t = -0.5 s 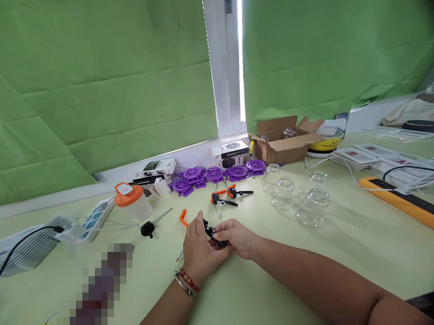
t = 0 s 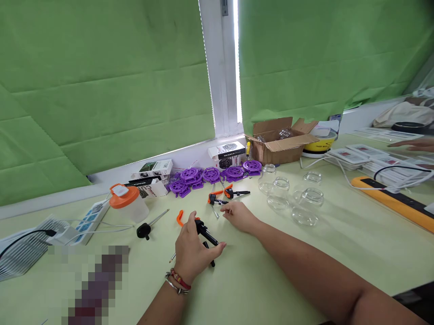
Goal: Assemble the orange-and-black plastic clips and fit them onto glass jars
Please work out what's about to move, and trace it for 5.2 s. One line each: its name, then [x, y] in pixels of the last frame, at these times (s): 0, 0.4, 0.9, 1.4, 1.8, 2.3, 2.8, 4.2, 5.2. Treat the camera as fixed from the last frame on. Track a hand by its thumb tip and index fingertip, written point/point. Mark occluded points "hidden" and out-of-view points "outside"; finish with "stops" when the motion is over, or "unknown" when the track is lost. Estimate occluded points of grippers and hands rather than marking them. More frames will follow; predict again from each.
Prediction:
left hand: [220, 241]/[196, 212] [220, 242]/[197, 213] [221, 246]/[199, 216] [219, 249]/[201, 218] [218, 251]/[202, 219] [219, 253]/[204, 219] [220, 255]/[206, 221] [220, 254]/[208, 222] [219, 252]/[205, 222]
right hand: [225, 214]/[220, 212] [222, 218]/[219, 220] [223, 217]/[221, 219] [217, 225]/[215, 230] [215, 240]/[208, 244] [213, 239]/[210, 243] [213, 242]/[211, 246] [211, 240]/[209, 243] [213, 238]/[209, 244]

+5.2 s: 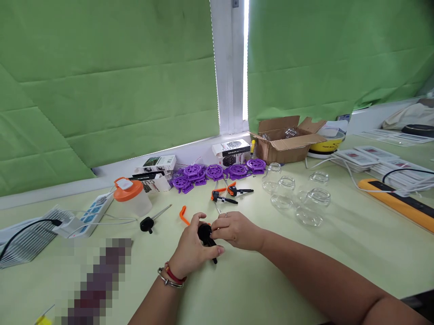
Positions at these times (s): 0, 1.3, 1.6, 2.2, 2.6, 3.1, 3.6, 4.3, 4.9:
left hand: [222, 248]/[208, 218] [223, 254]/[212, 222] [225, 256]/[210, 219] [226, 258]/[211, 222] [221, 249]/[206, 219] stops
right hand: [216, 234]/[212, 240] [218, 240]/[215, 243] [217, 238]/[218, 242] [218, 239]/[221, 243] [217, 240]/[215, 238] [219, 249]/[215, 238] [219, 250]/[213, 236] [222, 247]/[214, 234] [224, 244]/[215, 235]

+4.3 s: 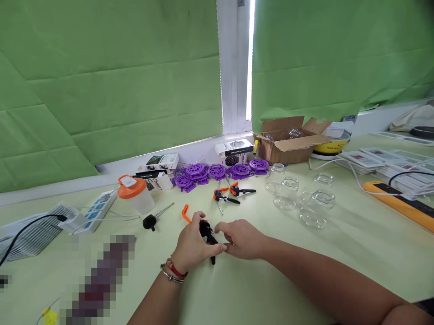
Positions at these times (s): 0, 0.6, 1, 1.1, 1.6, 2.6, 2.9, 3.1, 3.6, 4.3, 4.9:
orange-and-black clip assembly: [207, 232] [207, 231] [208, 231] [208, 230] [202, 214] [199, 202] stops
black clip head with thin rod: [150, 221] [150, 221] [150, 221] [150, 221] [150, 221] [147, 222] [150, 219] [152, 219] [158, 218] [200, 221] [208, 224]
orange plastic lever: [185, 214] [185, 214] [185, 214] [185, 214] [185, 214] [185, 214] [185, 214] [185, 215] [205, 205] [231, 202] [223, 215]
left hand: [223, 246]/[207, 219] [223, 246]/[207, 219] [221, 246]/[206, 215] [220, 246]/[206, 214] [218, 235]/[189, 201] [170, 218]/[161, 206] [154, 218]/[149, 212] [156, 218]/[154, 215] [164, 214]/[160, 212] [207, 220]/[207, 212] [216, 227]/[205, 208]
right hand: [224, 247]/[216, 233] [227, 244]/[217, 234] [216, 232]/[222, 252] [215, 237]/[221, 252] [217, 228]/[221, 237] [216, 207]/[213, 206] [193, 222]/[194, 217] [195, 228]/[192, 224] [216, 212]/[213, 211] [239, 214]/[239, 212] [236, 225]/[233, 223]

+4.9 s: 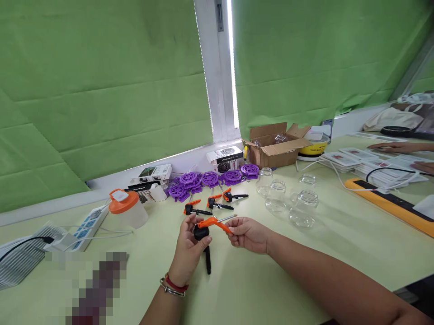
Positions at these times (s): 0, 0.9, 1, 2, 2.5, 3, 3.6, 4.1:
black clip head with thin rod: [201, 232] [188, 231] [187, 230] [184, 229] [195, 232] [199, 235] [199, 238] [195, 239]
orange plastic lever: [214, 222] [194, 223] [192, 220] [185, 219] [196, 224] [198, 227] [197, 232] hidden
small metal spring plunger: [215, 218] [215, 218] [215, 218] [218, 207] hidden hidden hidden hidden
left hand: [209, 235]/[199, 216] [183, 221]/[191, 217] [181, 221]/[188, 217] [176, 222]/[184, 216] [189, 223]/[199, 217] [192, 225]/[202, 217] [194, 225]/[204, 226] [187, 222]/[198, 220]
right hand: [229, 231]/[227, 229] [222, 224]/[223, 224] [221, 222]/[223, 222] [224, 215]/[226, 215] [202, 215]/[199, 223] [195, 212]/[191, 218] [194, 221]/[189, 227] [192, 232]/[189, 234]

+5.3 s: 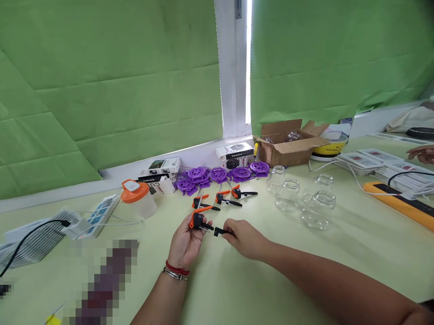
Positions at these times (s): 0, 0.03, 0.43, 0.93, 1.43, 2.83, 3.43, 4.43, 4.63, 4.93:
black clip head with thin rod: [198, 221] [199, 221] [202, 222] [201, 223] [200, 222] [202, 231] [207, 235] [206, 241] stops
orange plastic lever: [198, 212] [198, 212] [202, 212] [202, 215] [197, 221] [205, 256] [206, 264] [205, 266] stops
black plastic handle: [223, 232] [223, 232] [223, 232] [218, 234] [212, 242] [219, 233] [219, 238] [216, 242] [216, 246] [214, 245]
left hand: [194, 215]/[197, 215] [194, 216]/[198, 215] [197, 216]/[201, 216] [195, 217]/[196, 209] [200, 225]/[199, 217] [211, 228]/[210, 221] [213, 229]/[211, 237] [210, 220]/[213, 234] [209, 221]/[216, 231] [208, 221]/[216, 221]
right hand: [227, 234]/[227, 236] [227, 234]/[228, 236] [228, 235]/[229, 237] [225, 237]/[227, 241] [216, 249]/[218, 253] [225, 236]/[227, 242] [224, 238]/[228, 246] [221, 244]/[227, 251] [220, 248]/[220, 254] [216, 244]/[219, 253]

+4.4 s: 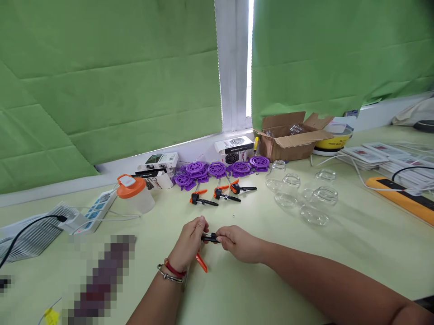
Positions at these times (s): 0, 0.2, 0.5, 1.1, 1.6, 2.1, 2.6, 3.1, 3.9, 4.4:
black clip head with thin rod: [203, 237] [202, 240] [203, 240] [204, 223] [208, 216] [213, 218] [213, 220] [215, 222] [218, 223] [213, 223]
orange plastic lever: [201, 263] [199, 266] [200, 266] [204, 247] [207, 211] [211, 213] [211, 215] [212, 217] [216, 218] [211, 215]
black plastic handle: [213, 238] [212, 243] [211, 242] [216, 229] [218, 222] [226, 236] [226, 237] [225, 240] [229, 241] [225, 237]
left hand: [206, 217]/[209, 230] [206, 218]/[213, 228] [205, 218]/[213, 217] [208, 224]/[207, 219] [210, 220]/[210, 212] [236, 249]/[213, 213] [232, 241]/[214, 217] [235, 246]/[216, 221] [240, 247]/[218, 219] [234, 242]/[213, 215]
right hand: [218, 241]/[224, 248] [216, 244]/[217, 250] [213, 241]/[216, 249] [219, 225]/[223, 241] [221, 221]/[221, 232] [220, 224]/[218, 210] [219, 227]/[219, 205] [218, 230]/[219, 208] [217, 229]/[219, 207] [240, 213]/[235, 209]

